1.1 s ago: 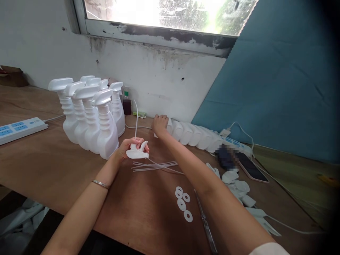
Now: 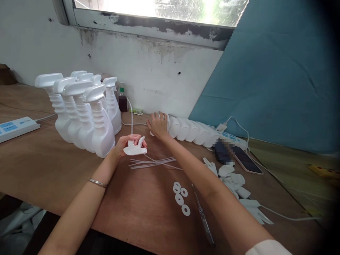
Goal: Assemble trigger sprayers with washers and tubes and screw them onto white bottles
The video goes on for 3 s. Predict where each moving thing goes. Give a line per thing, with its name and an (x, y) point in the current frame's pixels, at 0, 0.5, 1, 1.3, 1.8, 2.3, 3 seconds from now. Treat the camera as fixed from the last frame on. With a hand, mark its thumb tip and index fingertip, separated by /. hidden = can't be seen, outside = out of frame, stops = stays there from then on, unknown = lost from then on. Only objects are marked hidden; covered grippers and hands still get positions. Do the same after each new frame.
white trigger sprayer head: (134, 148) (135, 148) (165, 184) (186, 194) (196, 199) (190, 187) (183, 182)
translucent dip tube: (132, 115) (132, 116) (179, 144) (223, 154) (252, 175) (237, 142) hidden
left hand: (135, 139)/(134, 144) (135, 140)/(134, 144) (172, 177)/(171, 176) (201, 197)/(198, 193) (204, 197)/(196, 196) (198, 188)/(190, 189) (190, 187)/(187, 182)
right hand: (149, 120)/(151, 116) (154, 165)/(153, 160) (177, 165)/(169, 161) (192, 183)/(189, 180) (201, 183)/(197, 183) (215, 172)/(211, 175) (195, 168)/(188, 166)

